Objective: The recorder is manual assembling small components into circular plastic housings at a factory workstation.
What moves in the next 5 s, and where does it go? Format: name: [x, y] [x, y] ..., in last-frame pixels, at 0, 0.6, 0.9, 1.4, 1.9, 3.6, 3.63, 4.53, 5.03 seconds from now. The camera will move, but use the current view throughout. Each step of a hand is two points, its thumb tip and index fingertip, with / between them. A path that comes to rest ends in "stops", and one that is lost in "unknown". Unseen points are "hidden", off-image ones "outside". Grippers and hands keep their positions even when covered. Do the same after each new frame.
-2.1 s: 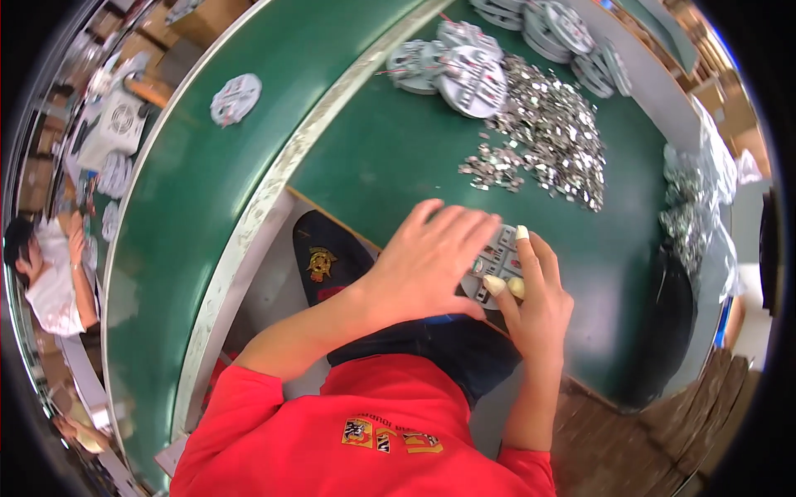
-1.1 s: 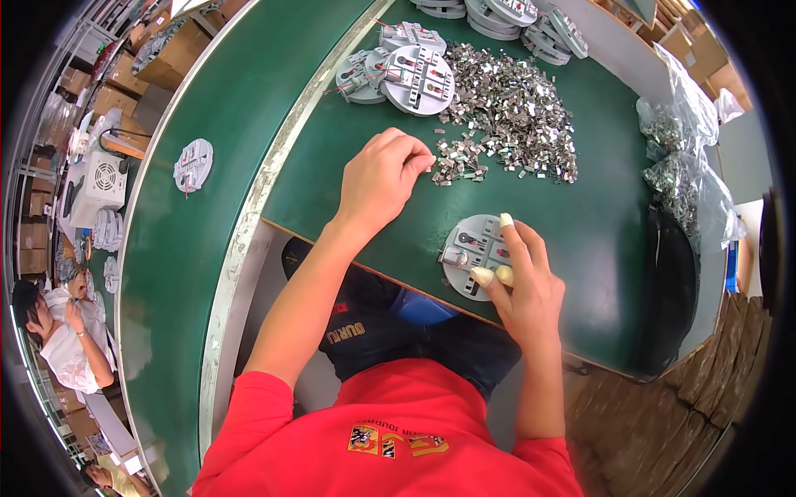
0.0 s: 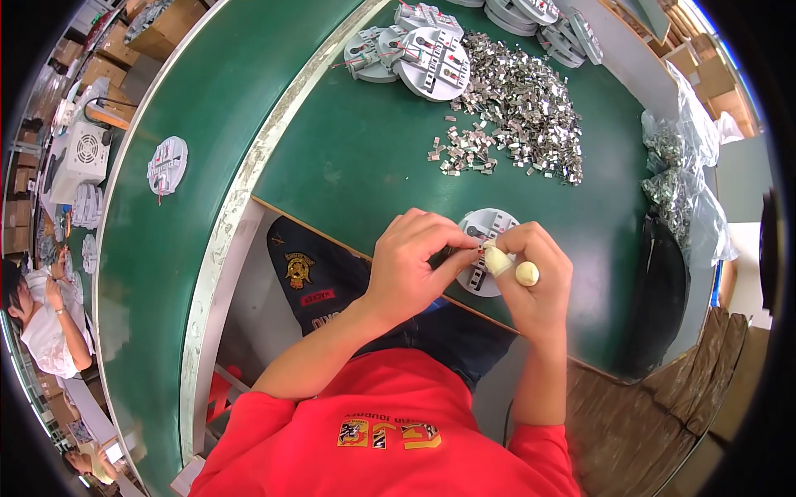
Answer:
awl with cream taped handle: [527, 273] [520, 276] [523, 273] [515, 275] [485, 280] [514, 257] [516, 257] [529, 264] [497, 291]
left hand: [468, 254]/[466, 243] [470, 258]/[468, 246] [473, 256]/[468, 246] [473, 257]/[469, 249] [475, 259]/[471, 247] [425, 167]/[416, 164] [425, 166]/[415, 163] [469, 239]/[485, 222] [465, 249]/[467, 227]
right hand: [496, 261]/[501, 253] [492, 265]/[501, 257] [507, 267]/[511, 257] [508, 271]/[506, 259] [495, 271]/[499, 267] [506, 248]/[509, 213] [505, 243]/[508, 209] [489, 246]/[494, 234] [487, 255]/[495, 243]

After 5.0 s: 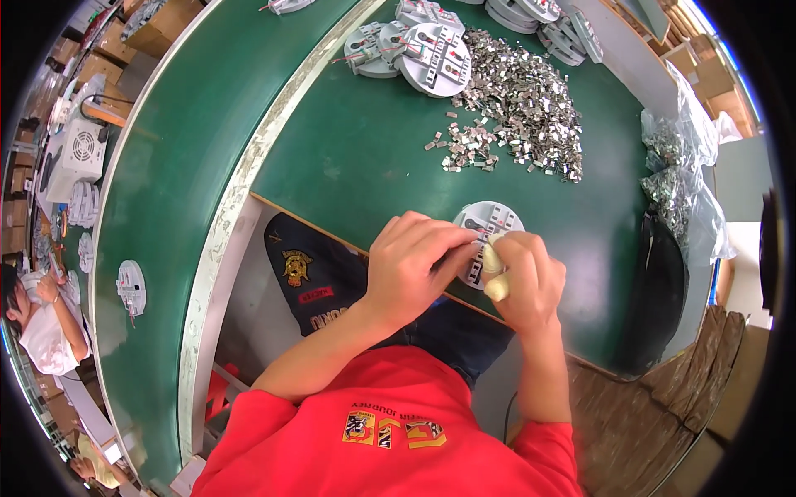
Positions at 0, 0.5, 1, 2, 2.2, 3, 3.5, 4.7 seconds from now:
round grey plastic housing: [485, 241] [491, 237] [487, 245] [486, 252] [484, 249] [486, 245] [488, 247] [87, 251]
awl with cream taped handle: [498, 288] [486, 300] [509, 287] [557, 280] [579, 291] [556, 285] [558, 247] [604, 226]
left hand: [466, 246]/[468, 225] [467, 247]/[479, 231] [469, 248]/[469, 239] [472, 248]/[474, 232] [480, 248]/[477, 229] [477, 249]/[482, 232] [478, 248]/[481, 224] [134, 339]/[116, 332]
right hand: [488, 253]/[496, 241] [487, 259]/[494, 246] [496, 268]/[500, 251] [484, 278]/[507, 274] [619, 297]/[535, 284] [580, 289]/[514, 270] [585, 253]/[523, 248] [634, 216]/[601, 229]

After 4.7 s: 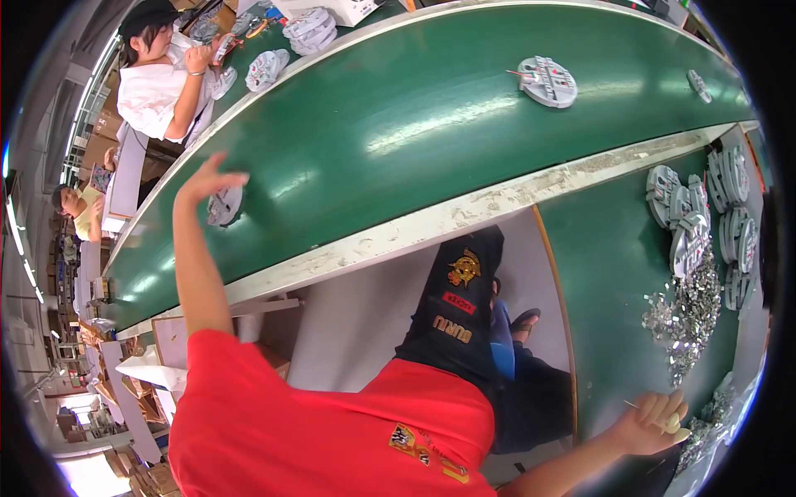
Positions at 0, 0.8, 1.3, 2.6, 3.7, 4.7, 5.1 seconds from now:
round grey plastic housing: [225, 203] [607, 387] [612, 375] [629, 380] [628, 376] [636, 375] [642, 375]
awl with cream taped handle: [669, 422] [616, 397] [611, 397] [621, 410] [630, 399] [598, 389] [579, 396]
left hand: [243, 179]/[225, 156] [590, 402]/[635, 370] [613, 373]/[599, 363] [646, 365]/[645, 367] [607, 368]/[612, 359] stops
right hand: [686, 430]/[666, 423] [605, 386]/[630, 376] [599, 385]/[624, 377] [632, 378]/[651, 376] [618, 384]/[625, 382] [605, 386]/[612, 376] [589, 391]/[611, 374]

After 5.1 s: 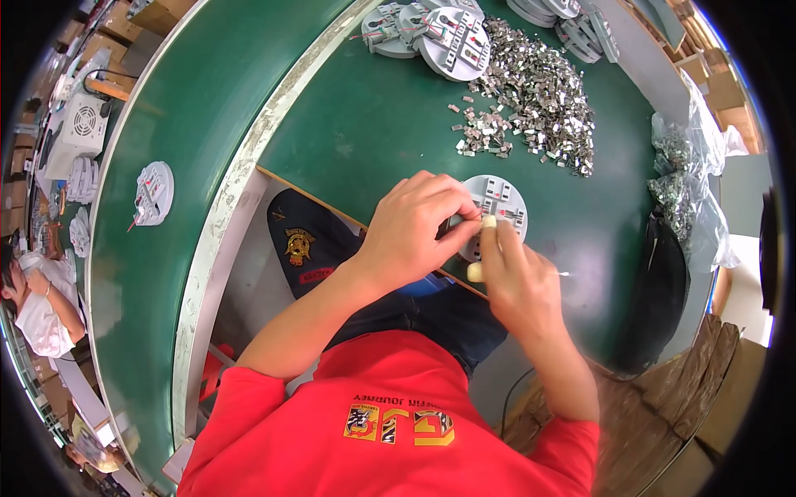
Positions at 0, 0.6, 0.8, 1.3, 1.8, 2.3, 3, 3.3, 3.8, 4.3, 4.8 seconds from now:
round grey plastic housing: [493, 214] [498, 221] [498, 221] [498, 221] [491, 211] [490, 211] [480, 218] [477, 216] [477, 220] stops
awl with cream taped handle: [476, 272] [491, 266] [503, 257] [489, 280] [498, 271] [496, 271] [514, 248] [497, 239] [506, 223] [567, 257] [572, 238]
left hand: [472, 225]/[466, 216] [459, 129]/[446, 119] [475, 172]/[475, 175] [463, 213]/[468, 213] [473, 216]/[482, 205] [473, 221]/[485, 208] [467, 231]/[470, 219] [467, 234]/[468, 225] [467, 229]/[469, 213] stops
right hand: [484, 260]/[493, 226] [493, 256]/[500, 221] [493, 223]/[510, 193] [475, 228]/[496, 207] [490, 228]/[506, 219] [487, 233]/[503, 223] [496, 239]/[494, 227] [499, 237]/[492, 230] [490, 219]/[506, 219] [588, 253]/[520, 254] [598, 235]/[523, 237]

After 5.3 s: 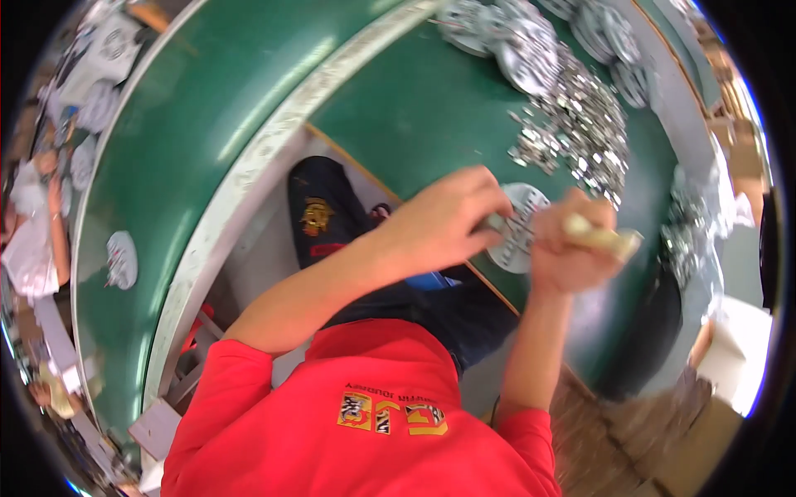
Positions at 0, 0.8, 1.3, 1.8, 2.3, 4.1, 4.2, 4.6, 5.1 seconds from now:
round grey plastic housing: [517, 226] [80, 159] [85, 152] hidden hidden hidden hidden hidden hidden
round grey plastic housing: [121, 260] [121, 260] [115, 269] [518, 229] [531, 240] [525, 238] stops
awl with cream taped handle: [613, 242] [633, 242] [640, 262] [537, 266] [539, 265] [562, 266] [562, 263] [556, 248] [557, 264]
left hand: [502, 236]/[507, 218] [84, 165]/[77, 177] [143, 291]/[113, 259] [485, 267]/[514, 187] [500, 226]/[483, 208] [515, 235]/[518, 215] [514, 235]/[516, 216] [508, 235]/[512, 224] [508, 234]/[508, 222]
right hand: [637, 246]/[578, 230] [658, 241]/[629, 239] [670, 264]/[635, 263] [511, 252]/[548, 211] [519, 258]/[550, 222] [536, 240]/[543, 233] [532, 241]/[539, 235] [523, 236]/[525, 234] [534, 255]/[540, 248]

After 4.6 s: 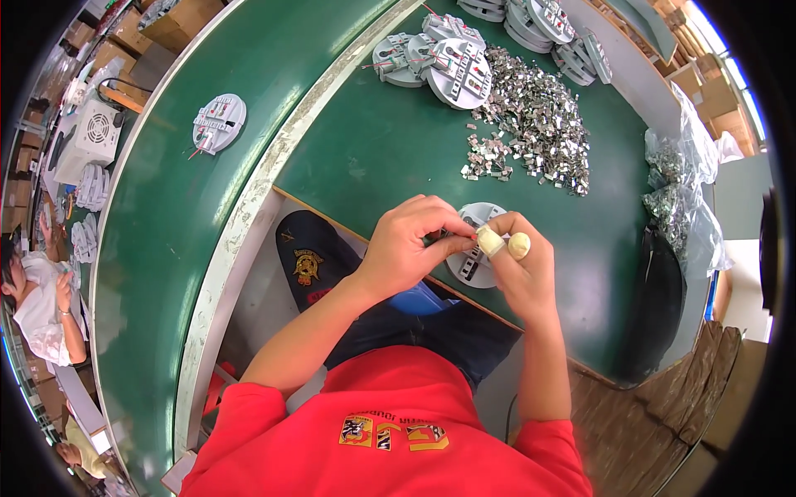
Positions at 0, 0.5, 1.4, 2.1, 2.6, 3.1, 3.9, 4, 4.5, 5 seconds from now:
round grey plastic housing: [479, 245] [482, 244] [486, 234] [494, 241] [485, 241] [486, 249] [493, 237] [492, 237] [490, 241] [487, 243]
awl with cream taped handle: [519, 245] [525, 259] [469, 258] [464, 291] [481, 287] [533, 252] [493, 293] [491, 293] [504, 288] [511, 271]
left hand: [468, 245]/[467, 234] [467, 245]/[463, 234] [463, 246]/[465, 235] [469, 239]/[469, 233] [450, 171]/[448, 166] [479, 207]/[476, 203] [470, 242]/[482, 227] [469, 242]/[484, 227] [472, 244]/[474, 233] [470, 252]/[472, 242]
right hand: [483, 242]/[485, 240] [500, 257]/[503, 249] [483, 259]/[486, 245] [485, 279]/[490, 255] [493, 281]/[490, 247] [499, 234]/[507, 214] [482, 258]/[495, 243] [481, 258]/[493, 244] [496, 262]/[505, 250] [495, 267]/[501, 255]

